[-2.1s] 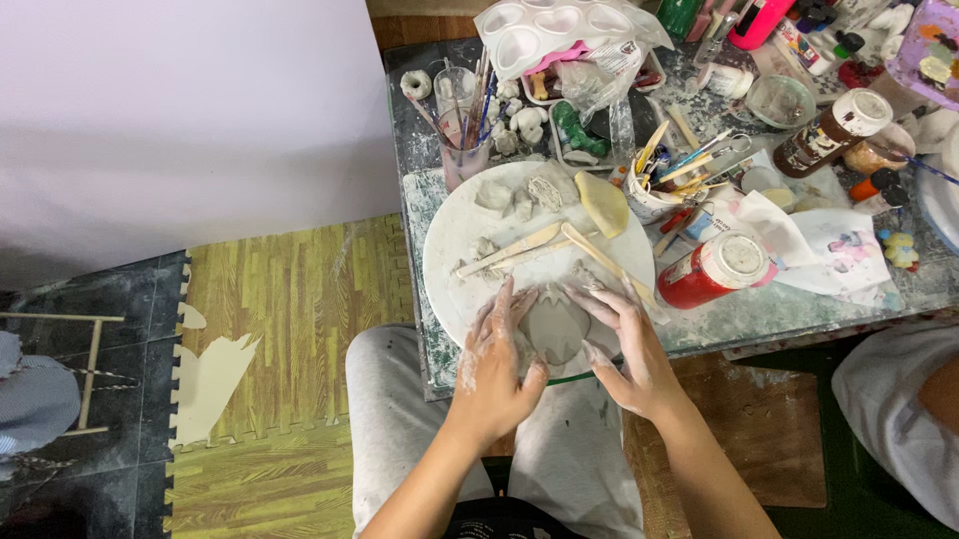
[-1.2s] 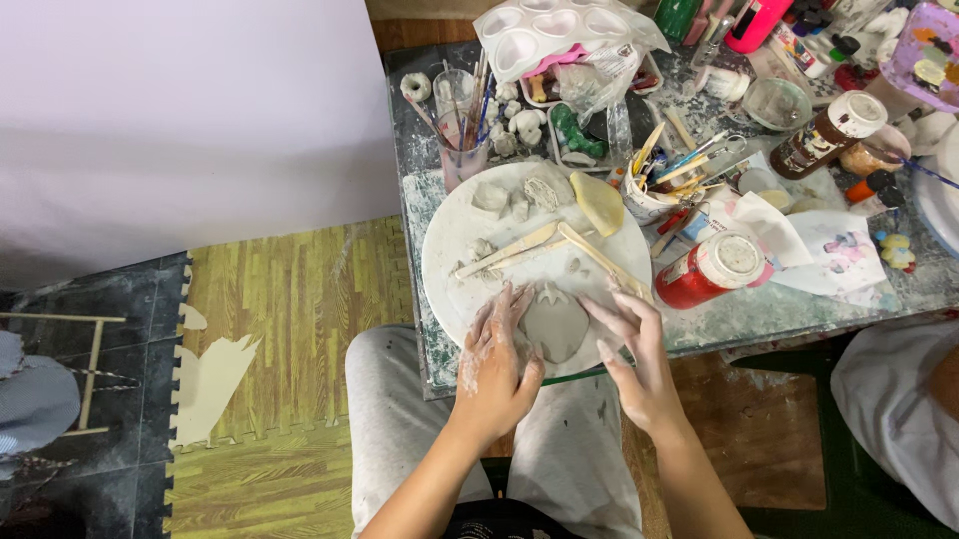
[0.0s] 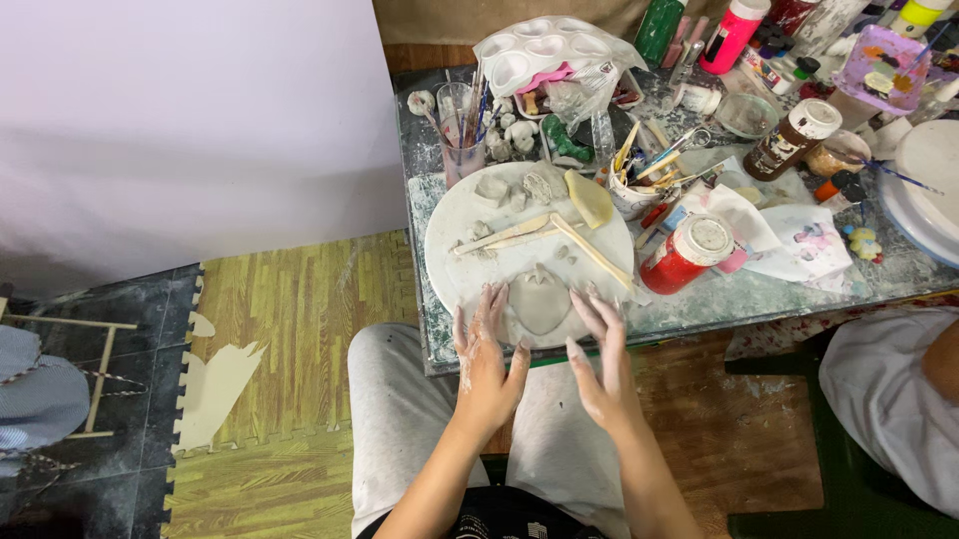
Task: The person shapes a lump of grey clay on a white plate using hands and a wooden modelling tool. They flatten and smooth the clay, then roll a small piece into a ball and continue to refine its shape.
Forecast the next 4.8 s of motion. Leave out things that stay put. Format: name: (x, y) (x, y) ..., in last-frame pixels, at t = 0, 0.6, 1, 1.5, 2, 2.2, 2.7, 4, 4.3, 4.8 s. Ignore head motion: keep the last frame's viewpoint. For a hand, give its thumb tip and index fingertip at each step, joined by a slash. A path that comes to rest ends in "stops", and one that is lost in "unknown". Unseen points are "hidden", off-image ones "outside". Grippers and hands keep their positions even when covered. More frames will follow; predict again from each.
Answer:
flat wooden modelling tool: (590, 250) (590, 250) (590, 250) (590, 250) (590, 250) (590, 250) (590, 250) (593, 231) (607, 238) (668, 289)
flattened round piece of grey clay: (538, 301) (538, 301) (533, 303) (529, 303) (524, 301) (522, 301) (520, 302) (572, 283) stops
left hand: (526, 344)/(495, 291) (517, 347)/(485, 296) (519, 349)/(515, 301) (516, 351)/(507, 292) (508, 344)/(490, 284) (490, 333)/(483, 282) (480, 326)/(466, 267) (529, 336)/(523, 288) (533, 329)/(524, 276) (533, 332)/(531, 285)
right hand: (571, 343)/(594, 296) (566, 351)/(585, 318) (570, 349)/(579, 310) (563, 347)/(566, 301) (546, 373)/(537, 322) (553, 338)/(547, 285) (530, 353)/(519, 300) (619, 261)/(631, 241) (638, 262)/(639, 246) (715, 310)/(716, 300)

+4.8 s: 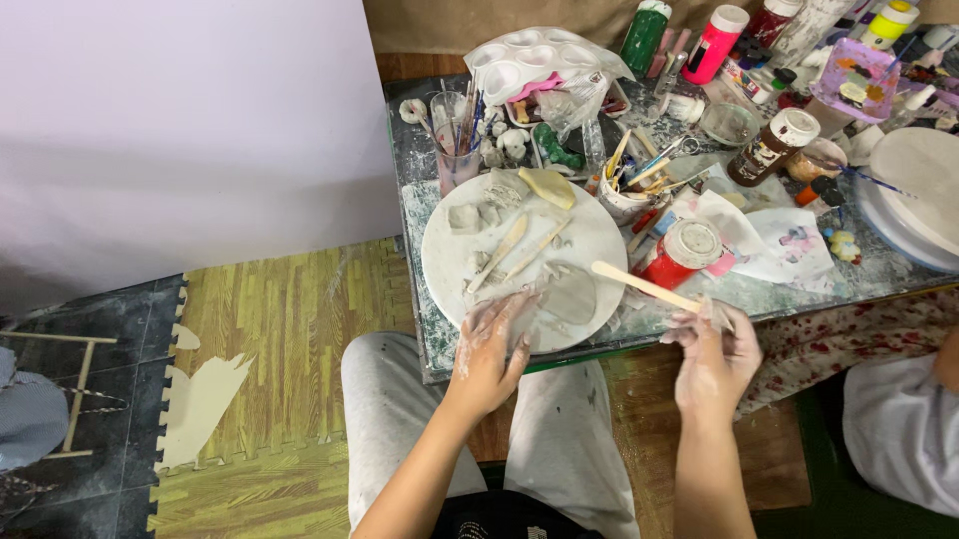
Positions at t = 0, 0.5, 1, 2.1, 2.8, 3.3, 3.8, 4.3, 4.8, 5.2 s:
flat wooden modelling tool: (659, 293) (608, 336) (626, 355) (611, 323) (619, 325) (634, 323) (616, 320) (696, 323) (724, 356) (606, 316)
left hand: (528, 338)/(525, 291) (547, 356)/(565, 305) (526, 329)/(528, 283) (518, 331)/(514, 281) (516, 326)/(509, 278) (517, 331)/(508, 278) (512, 326)/(507, 275) (532, 346)/(539, 306) (468, 329)/(443, 289) (490, 343)/(473, 300)
right hand: (704, 313)/(706, 303) (572, 374)/(567, 343) (598, 351)/(606, 337) (591, 327)/(585, 317) (602, 328)/(596, 321) (617, 327)/(611, 317) (597, 325)/(594, 312) (700, 325)/(683, 310) (709, 352)/(686, 325) (590, 319)/(589, 309)

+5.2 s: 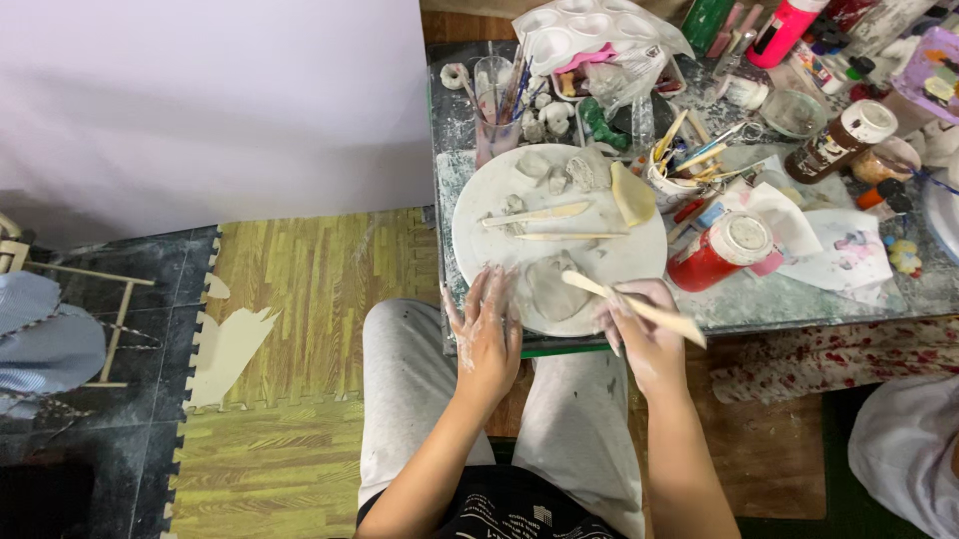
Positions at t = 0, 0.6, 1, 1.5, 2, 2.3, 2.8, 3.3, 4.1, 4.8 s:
flat wooden modelling tool: (634, 305) (593, 295) (650, 329) (611, 322) (627, 330) (608, 314) (710, 325) (702, 321) (717, 337) (730, 351)
left hand: (510, 321)/(498, 277) (533, 327)/(523, 282) (535, 330)/(524, 283) (547, 334)/(514, 291) (553, 337)/(514, 293) (556, 338)/(515, 294) (560, 340)/(526, 288) (539, 330)/(510, 271) (558, 346)/(529, 290) (600, 340)/(630, 287)
right hand: (616, 307)/(616, 297) (568, 288)/(578, 292) (623, 319)/(628, 320) (585, 316)/(597, 317) (600, 319)/(610, 325) (585, 305)/(592, 309) (710, 314)/(692, 315) (694, 317)/(697, 310) (692, 341)/(689, 298) (720, 322)/(702, 319)

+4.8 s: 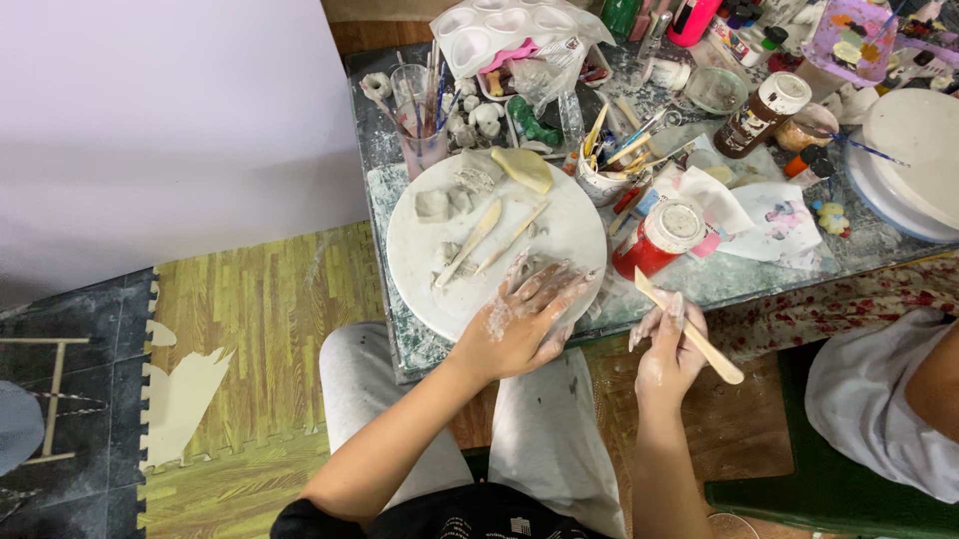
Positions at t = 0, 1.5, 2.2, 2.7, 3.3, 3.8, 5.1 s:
flat wooden modelling tool: (688, 328) (587, 378) (606, 352) (618, 326) (620, 299) (609, 293) (606, 273)
left hand: (562, 336)/(583, 280) (520, 322)/(502, 267) (516, 321)/(501, 266) (511, 317)/(501, 264) (485, 318)/(477, 256) (486, 323)/(463, 264) (505, 319)/(485, 250)
right hand: (675, 301)/(658, 300) (582, 349)/(583, 341) (591, 331)/(590, 328) (598, 309)/(597, 307) (601, 297)/(604, 290) (589, 293)/(591, 291) (587, 278)/(583, 271)

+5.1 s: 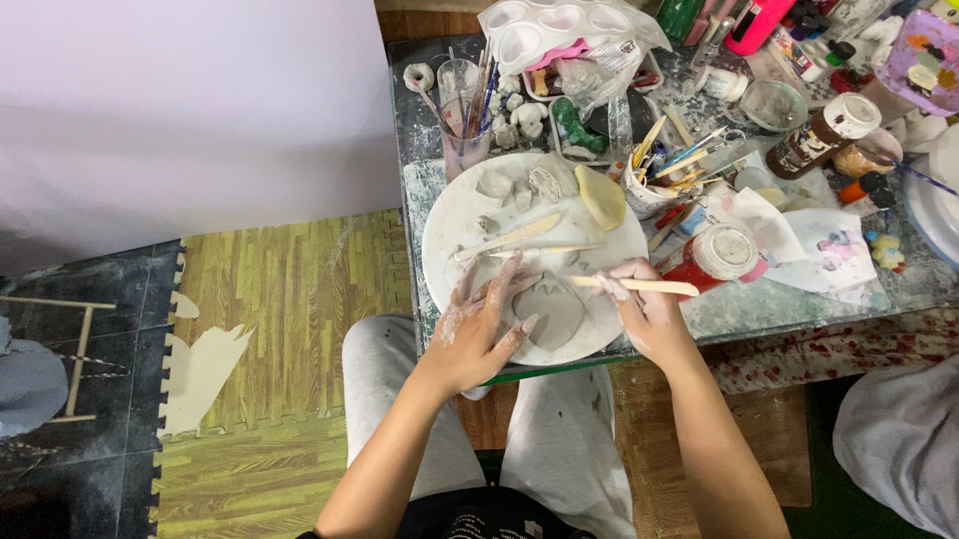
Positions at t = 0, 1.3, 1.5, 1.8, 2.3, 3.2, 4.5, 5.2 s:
flat wooden modelling tool: (634, 284) (618, 282) (635, 281) (667, 309) (664, 314) (666, 269) (476, 236) (476, 236)
left hand: (530, 325)/(515, 253) (536, 311)/(517, 242) (524, 304)/(503, 232) (499, 283)/(508, 230) (515, 285)/(512, 245) (475, 275)/(485, 242) (472, 265)/(472, 228) (502, 339)/(459, 259)
right hand: (614, 287)/(610, 280) (594, 272)/(603, 274) (612, 274)/(618, 264) (645, 312)/(646, 298) (640, 317)/(643, 297) (653, 281)/(654, 258) (566, 271)/(551, 242) (525, 266)/(528, 258)

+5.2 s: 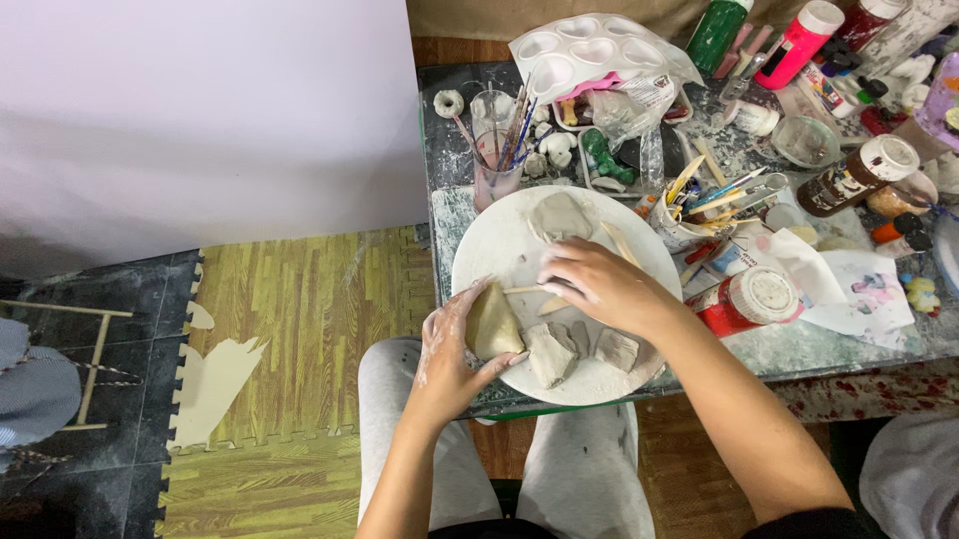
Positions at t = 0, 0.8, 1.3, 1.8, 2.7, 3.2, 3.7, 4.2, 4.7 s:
flattened round piece of grey clay: (560, 220) (556, 222) (548, 226) (505, 264) (543, 344) (545, 343) (553, 341) stops
left hand: (522, 366)/(481, 283) (515, 257)/(525, 227) (512, 250)/(504, 180) (480, 301)/(454, 253) (518, 349)/(507, 306) (517, 351)/(506, 307) (539, 357)/(532, 301) (549, 350)/(539, 277) (555, 350)/(534, 286)
right hand: (546, 291)/(549, 283) (578, 275)/(573, 246) (565, 268)/(558, 237) (586, 304)/(566, 267) (569, 364)/(567, 336) (583, 350)/(583, 329) (589, 349)/(593, 314) (579, 372)/(589, 333) (574, 367)/(590, 333)

